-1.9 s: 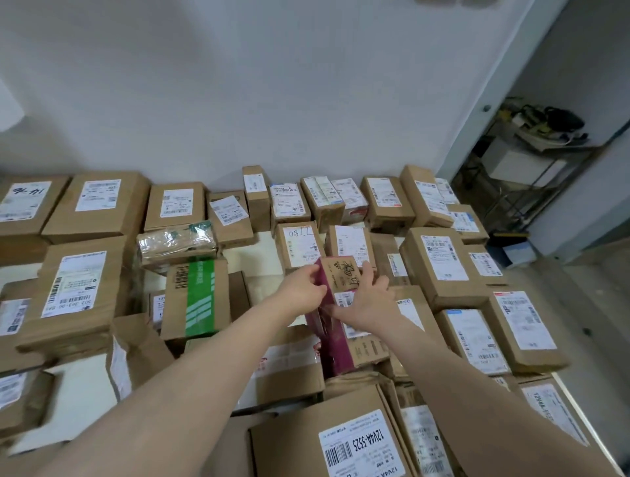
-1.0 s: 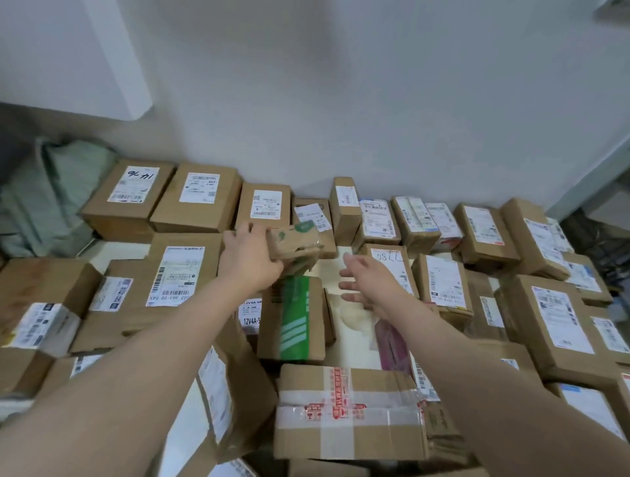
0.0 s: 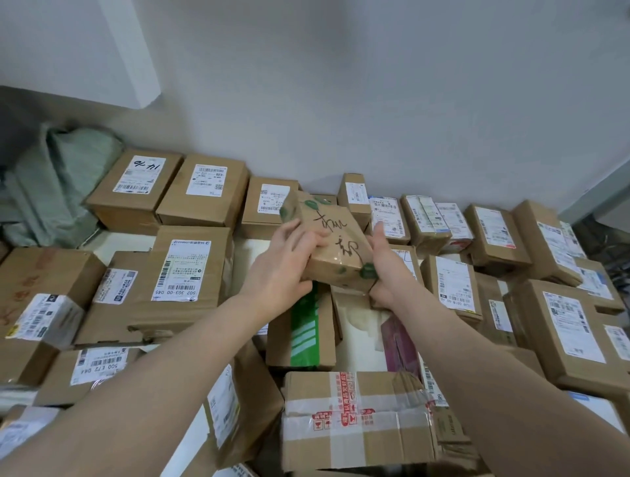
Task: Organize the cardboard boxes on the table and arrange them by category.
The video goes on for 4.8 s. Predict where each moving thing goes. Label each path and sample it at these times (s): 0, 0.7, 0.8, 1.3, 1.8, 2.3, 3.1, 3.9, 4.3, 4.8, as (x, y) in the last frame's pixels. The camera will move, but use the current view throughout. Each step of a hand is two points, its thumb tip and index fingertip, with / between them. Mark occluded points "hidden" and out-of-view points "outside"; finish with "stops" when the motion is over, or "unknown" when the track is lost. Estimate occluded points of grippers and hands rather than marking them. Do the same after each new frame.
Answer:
box with green leaf print: (330, 241) (378, 251) (387, 251) (378, 261) (360, 283) (376, 265) (361, 276) (340, 294) (340, 316) (340, 316)
box with green tape: (301, 329) (301, 329) (301, 329) (285, 272) (268, 251) (268, 251) (272, 247) (286, 239) (358, 255) (334, 269)
flat mailer box with barcode label: (262, 329) (262, 329) (262, 329) (262, 329) (286, 317) (289, 309) (312, 304) (312, 304) (277, 304) (284, 286)
left hand: (309, 280)/(320, 240) (349, 231)/(313, 209) (365, 285)/(309, 235) (319, 263)/(281, 223) (315, 324)/(318, 276) (324, 332)/(304, 261) (291, 282)/(252, 238) (254, 240)/(278, 247) (306, 269)/(297, 263) (288, 312)/(285, 274)
right hand: (378, 220)/(346, 238) (396, 260)/(423, 246) (399, 250)/(428, 244) (384, 259)/(410, 248) (362, 272)/(390, 263) (383, 256)/(410, 252) (368, 273)/(392, 268) (340, 279)/(345, 271) (362, 258)/(368, 260) (339, 269)/(355, 279)

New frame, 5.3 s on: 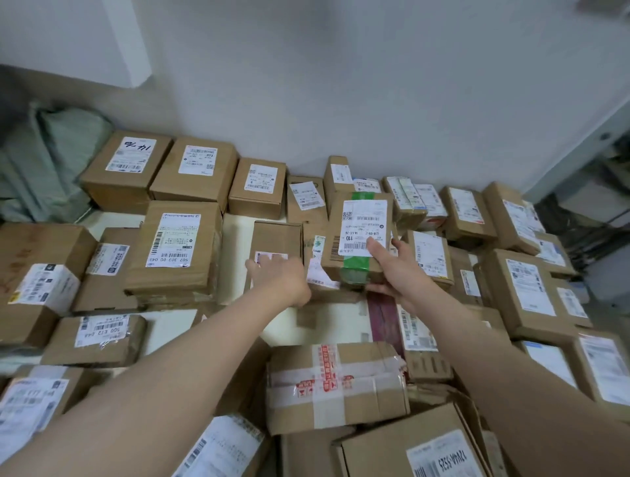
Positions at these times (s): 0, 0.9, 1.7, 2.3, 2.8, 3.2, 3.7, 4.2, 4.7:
box with green tape: (358, 236) (403, 265) (347, 332) (368, 331) stops
box with red and white tape: (337, 386) (322, 369) (271, 325) (306, 293) (273, 346) (292, 331) (290, 353) (292, 362) (292, 365)
small box with yellow-cornered label: (244, 374) (244, 374) (244, 374) (244, 374) (244, 374) (244, 374) (244, 374) (139, 376) (185, 307)
left hand: (295, 289)/(293, 273) (320, 398)/(332, 309) (285, 336)/(232, 287) (265, 291)/(279, 299) (279, 308)/(274, 321) (255, 289)/(279, 315) (274, 337)/(274, 337) (184, 336)/(145, 307) (160, 340)/(159, 287)
right hand: (367, 239)/(383, 239) (413, 274)/(436, 274) (366, 336)/(371, 328) (379, 276)/(341, 296) (318, 319)/(303, 327) (303, 325)/(322, 304) (304, 344)/(315, 315) (300, 341)/(305, 331) (243, 274)/(222, 309)

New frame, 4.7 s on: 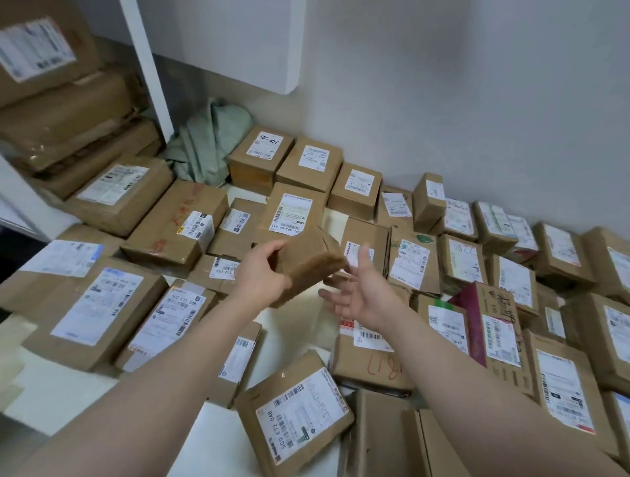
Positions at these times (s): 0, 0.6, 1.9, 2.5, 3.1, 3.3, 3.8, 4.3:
small box with yellow-cornered label: (305, 262) (302, 299) (314, 315) stops
box with long white label: (295, 413) (295, 413) (288, 411) (264, 404) stops
flat mailer box with barcode label: (441, 447) (441, 447) (441, 447) (474, 457) (483, 459) (480, 468) outside outside
brown box with clear tape: (384, 435) (384, 435) (384, 435) (384, 435) (365, 470) (358, 455) (338, 460) (355, 450)
left hand: (289, 279)/(296, 239) (292, 296)/(295, 294) (319, 429)/(287, 358) outside/(402, 402) outside/(404, 426) outside/(364, 404) outside/(374, 432) outside/(408, 443)
right hand: (360, 244)/(331, 271) (317, 293)/(317, 288) (411, 369)/(401, 347) outside/(552, 471) outside outside outside outside

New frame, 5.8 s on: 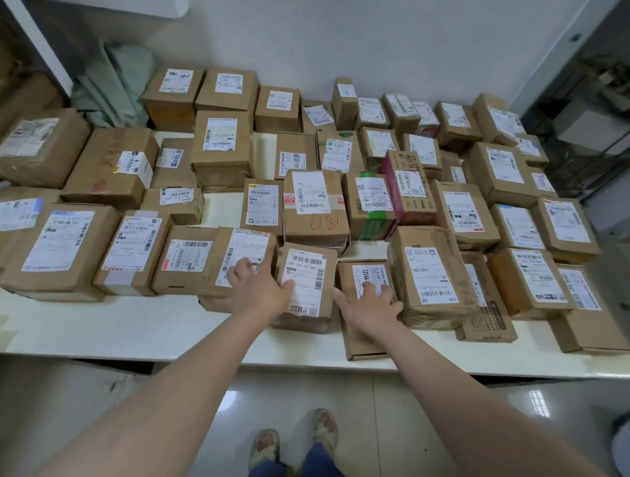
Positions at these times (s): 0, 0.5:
right hand: (336, 287)/(368, 284) (338, 273)/(359, 280)

